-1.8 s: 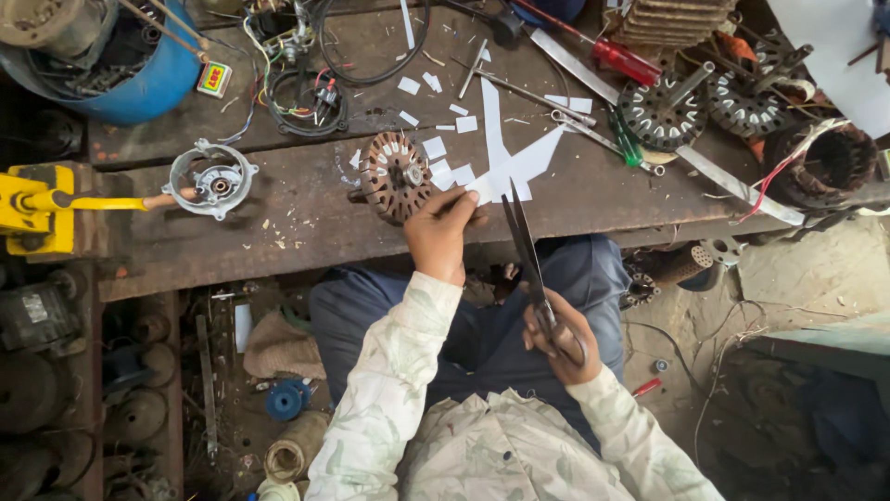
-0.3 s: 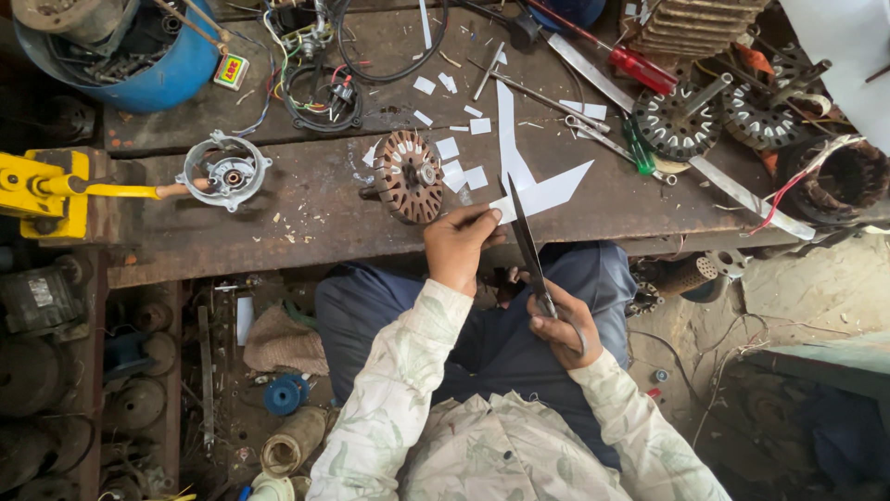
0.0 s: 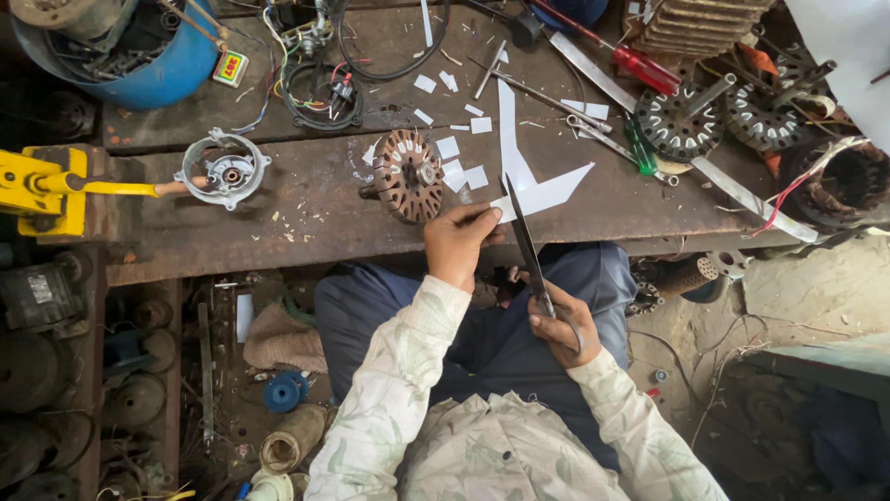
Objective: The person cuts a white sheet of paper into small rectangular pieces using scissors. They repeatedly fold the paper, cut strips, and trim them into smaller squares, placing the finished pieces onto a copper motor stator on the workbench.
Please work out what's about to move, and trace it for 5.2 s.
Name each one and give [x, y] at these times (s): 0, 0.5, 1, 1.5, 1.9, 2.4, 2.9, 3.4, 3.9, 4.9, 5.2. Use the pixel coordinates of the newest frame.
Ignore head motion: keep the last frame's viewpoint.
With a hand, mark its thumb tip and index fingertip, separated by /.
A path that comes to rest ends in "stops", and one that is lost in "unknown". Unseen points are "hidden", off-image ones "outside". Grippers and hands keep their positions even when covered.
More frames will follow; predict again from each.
large metal scissors: [537, 277] [542, 267] [584, 254] [607, 175] stops
pointed white paper strip: [545, 195] [544, 199] [544, 199] [544, 199] [544, 199] [544, 199] [506, 137] [513, 138] [540, 164] [539, 222] [562, 225]
small white paper piece: [502, 210] [490, 198] [487, 233] [483, 311] [473, 307] [478, 310] [477, 307] [472, 304] [468, 325] [499, 229] [521, 238]
left hand: [494, 213]/[494, 207] [484, 208]/[477, 196] [485, 245]/[462, 223] [481, 320]/[479, 305] [469, 312]/[469, 298] [473, 315]/[473, 300] [472, 312]/[474, 298] [469, 310]/[471, 296] [463, 328]/[465, 312] [491, 234]/[486, 223] [510, 248]/[507, 236]
right hand: [536, 323]/[526, 276] [538, 311]/[535, 268] [566, 293]/[587, 252] [621, 205]/[622, 183] [454, 221]/[474, 175] [454, 224]/[461, 180] [475, 193]/[483, 155] [501, 172]/[493, 157] [535, 168]/[535, 161] [589, 247]/[610, 233] [555, 249]/[547, 236]

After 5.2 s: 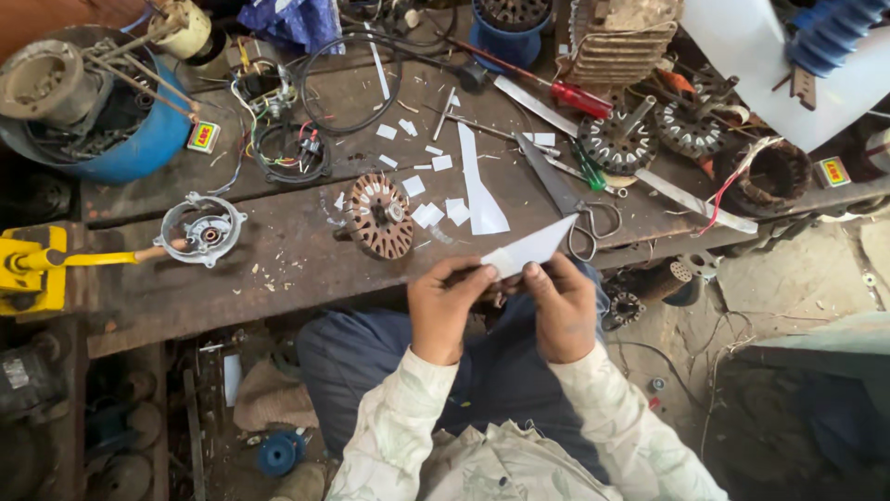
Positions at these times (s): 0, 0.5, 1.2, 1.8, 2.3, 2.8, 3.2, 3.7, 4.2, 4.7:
large metal scissors: [566, 202] [566, 202] [566, 202] [572, 200] [574, 218] [543, 311] [531, 291] [534, 288] [555, 264] [550, 231]
pointed white paper strip: [530, 248] [546, 257] [549, 265] [512, 229] [505, 216] [515, 201] [530, 211] [534, 215] [504, 192] [504, 192]
small white paper piece: [496, 264] [508, 268] [508, 271] [480, 248] [476, 234] [487, 217] [497, 226] [501, 227] [513, 273] [504, 264]
left hand: [488, 275]/[483, 264] [499, 276]/[495, 266] [494, 278]/[494, 268] [467, 253]/[467, 244] [468, 241]/[466, 233] [475, 224]/[473, 216] [490, 234]/[486, 225] [491, 231]/[489, 223] [505, 275]/[505, 268] [497, 277]/[496, 271]
right hand: [528, 270]/[520, 260] [527, 273]/[529, 256] [525, 280]/[531, 262] [574, 241]/[590, 209] [578, 251]/[596, 212] [568, 340]/[530, 306] [541, 342]/[520, 289] [531, 339]/[524, 289] [533, 294]/[549, 243] [511, 277]/[532, 228]

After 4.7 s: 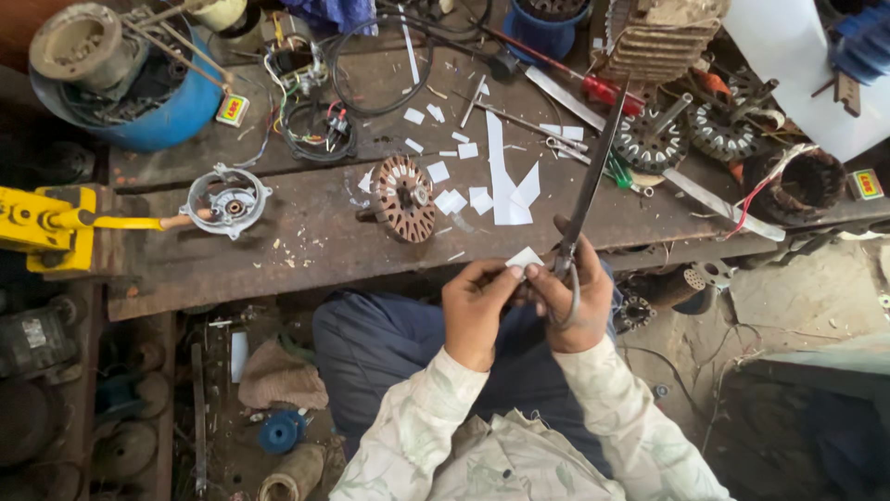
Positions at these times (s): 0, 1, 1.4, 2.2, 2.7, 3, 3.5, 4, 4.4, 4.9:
large metal scissors: [574, 230] [539, 318] [539, 317] [543, 309] [533, 298] [555, 280] [558, 219] [579, 222] stops
small white paper piece: [524, 260] [499, 258] [503, 258] [503, 251] [476, 244] [477, 322] [462, 333] [452, 264] [446, 251] [459, 244]
left hand: [517, 273]/[516, 267] [488, 265]/[485, 264] [490, 266]/[487, 263] [493, 261]/[490, 254] [468, 248]/[454, 232] [469, 326]/[465, 317] [455, 334]/[454, 324] [443, 269]/[439, 256] [435, 254]/[436, 247] [455, 248]/[453, 239]
right hand: [531, 273]/[555, 225] [543, 383]/[526, 325] [544, 382]/[527, 325] [531, 357]/[532, 311] [520, 337]/[526, 296] [537, 310]/[559, 275] [572, 248]/[575, 215] [465, 268]/[468, 254] [461, 268]/[463, 253] [475, 243]/[476, 239]

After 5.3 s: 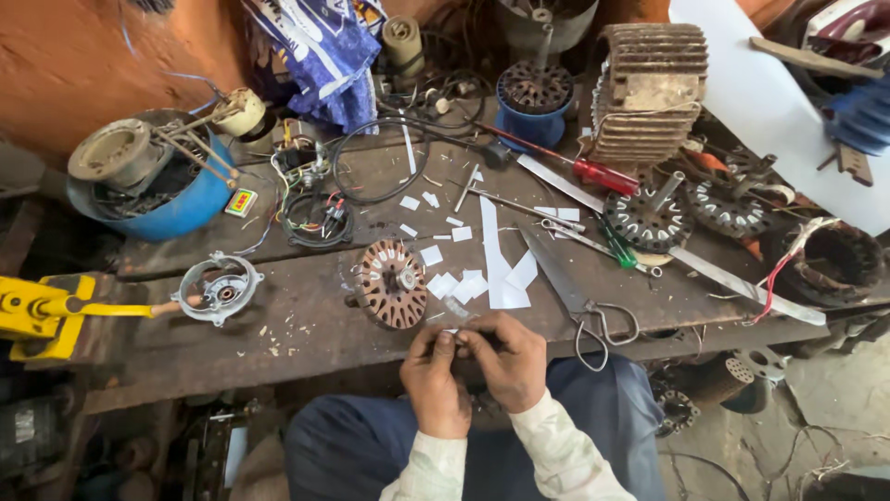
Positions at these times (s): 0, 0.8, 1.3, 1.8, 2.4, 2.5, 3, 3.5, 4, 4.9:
small white paper piece: [452, 333] [482, 364] [476, 358] [485, 318] [455, 335] [451, 339] [451, 336] [455, 337] [455, 336] [467, 345]
left hand: [448, 332]/[448, 328] [474, 352]/[479, 352] [469, 344]/[472, 348] [459, 339]/[460, 331] [448, 339]/[447, 330] [451, 344]/[448, 329] [441, 338]/[440, 333] [448, 339]/[448, 334] [446, 336]/[448, 332] [456, 333]/[464, 332]
right hand: [467, 329]/[471, 327] [484, 357]/[487, 350] [482, 358]/[488, 355] [487, 317]/[484, 309] [465, 347]/[468, 339] [465, 349]/[467, 340] [456, 343]/[458, 330] [465, 339]/[462, 333] [463, 342]/[465, 336] [485, 346]/[478, 337]

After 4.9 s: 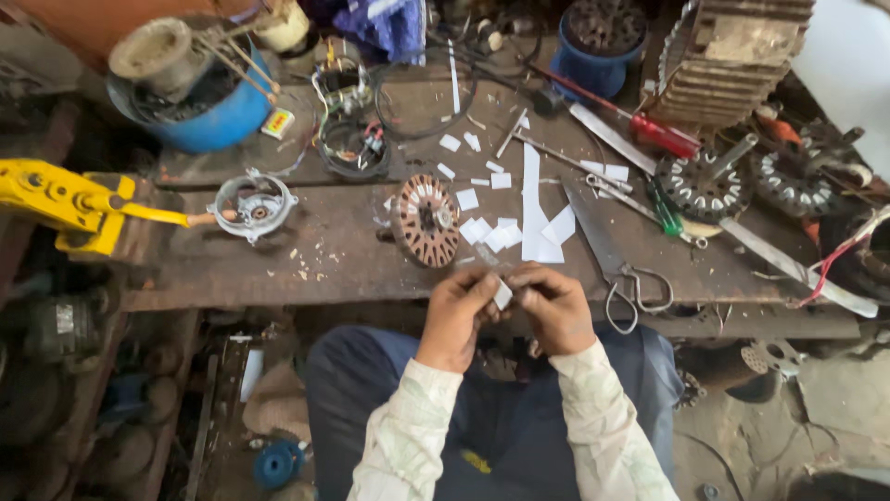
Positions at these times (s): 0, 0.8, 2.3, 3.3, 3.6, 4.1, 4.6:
small white paper piece: [502, 294] [514, 292] [521, 295] [512, 292] [514, 300] [511, 299] [486, 295]
left hand: [492, 281]/[500, 281] [502, 299]/[500, 291] [512, 295]/[508, 296] [506, 303]/[500, 288] [512, 308]/[506, 299] [501, 301]/[500, 299] [480, 289]/[477, 283]
right hand: [520, 296]/[515, 287] [509, 298]/[506, 273] [526, 292]/[537, 293] [513, 301]/[518, 260] [515, 304]/[514, 291] [513, 298]/[521, 297] [492, 303]/[497, 293]

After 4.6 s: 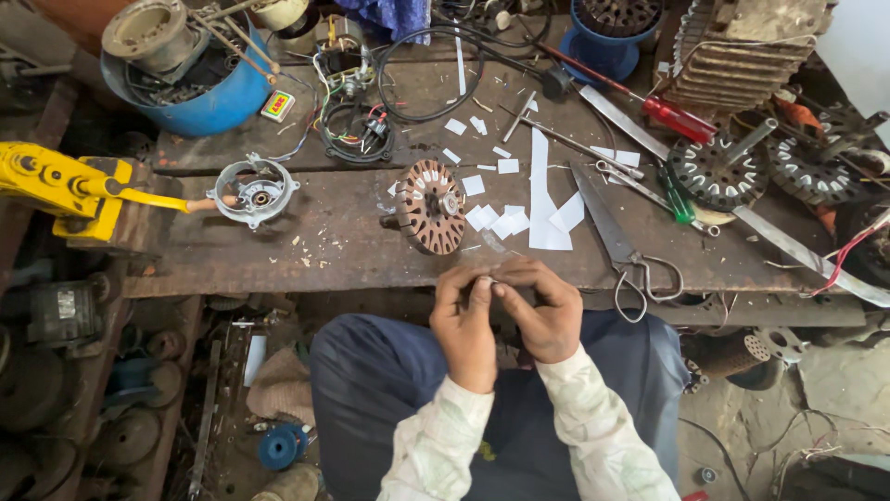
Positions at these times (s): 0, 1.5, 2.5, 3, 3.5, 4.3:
small white paper piece: [492, 283] [472, 295] [419, 199] [419, 193] hidden hidden
copper-coloured slotted motor stator: [431, 206] [431, 206] [420, 187] [423, 193] [422, 193] [431, 198]
left hand: [486, 276]/[483, 270] [463, 295]/[461, 287] [407, 209]/[405, 201] [409, 209]/[410, 207] [408, 213]/[414, 211] [422, 202]/[396, 204]
right hand: [498, 290]/[503, 280] [476, 321]/[478, 298] [427, 198]/[429, 183] [431, 210]/[428, 171] [464, 228]/[455, 207] [500, 225]/[503, 218]

